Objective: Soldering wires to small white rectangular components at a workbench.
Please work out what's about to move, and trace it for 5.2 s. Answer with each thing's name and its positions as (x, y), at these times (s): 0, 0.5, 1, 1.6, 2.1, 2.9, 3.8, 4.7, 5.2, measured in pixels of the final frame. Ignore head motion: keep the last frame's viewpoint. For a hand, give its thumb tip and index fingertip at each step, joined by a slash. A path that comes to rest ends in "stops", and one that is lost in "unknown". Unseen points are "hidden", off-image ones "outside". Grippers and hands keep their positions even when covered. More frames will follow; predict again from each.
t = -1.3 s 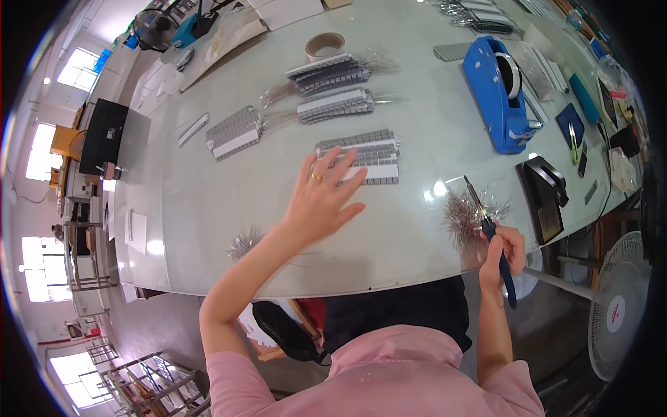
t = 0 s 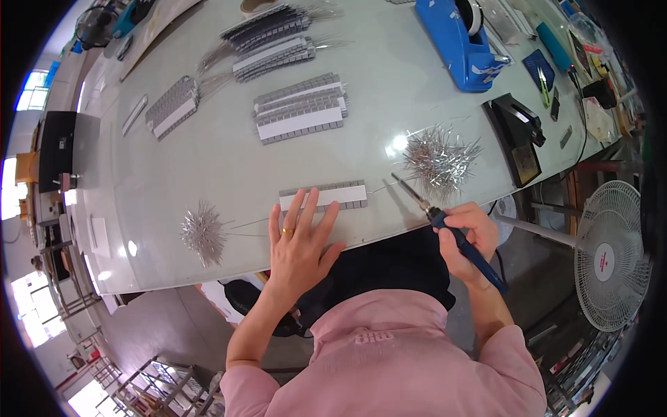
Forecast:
blue-handled soldering iron: (440, 221) (427, 228) (422, 227) (439, 225) (356, 243) (335, 242) (449, 195) (476, 172) (461, 176)
white and grey rectangular strip component: (324, 197) (329, 203) (331, 203) (328, 205) (328, 205) (328, 205) (328, 205) (331, 189) (270, 52)
left hand: (337, 244)/(336, 206) (345, 246)/(343, 214) (348, 245)/(346, 213) (274, 249)/(257, 221) (293, 250)/(279, 223) (303, 251)/(289, 220) (373, 253)/(347, 202) (315, 202)/(330, 186) (274, 85)/(277, 65)
right hand: (444, 229)/(452, 218) (429, 241)/(435, 230) (425, 239)/(431, 230) (442, 238)/(451, 227) (364, 252)/(367, 244) (342, 251)/(341, 242) (458, 201)/(462, 191) (485, 181)/(484, 175) (461, 186)/(467, 178)

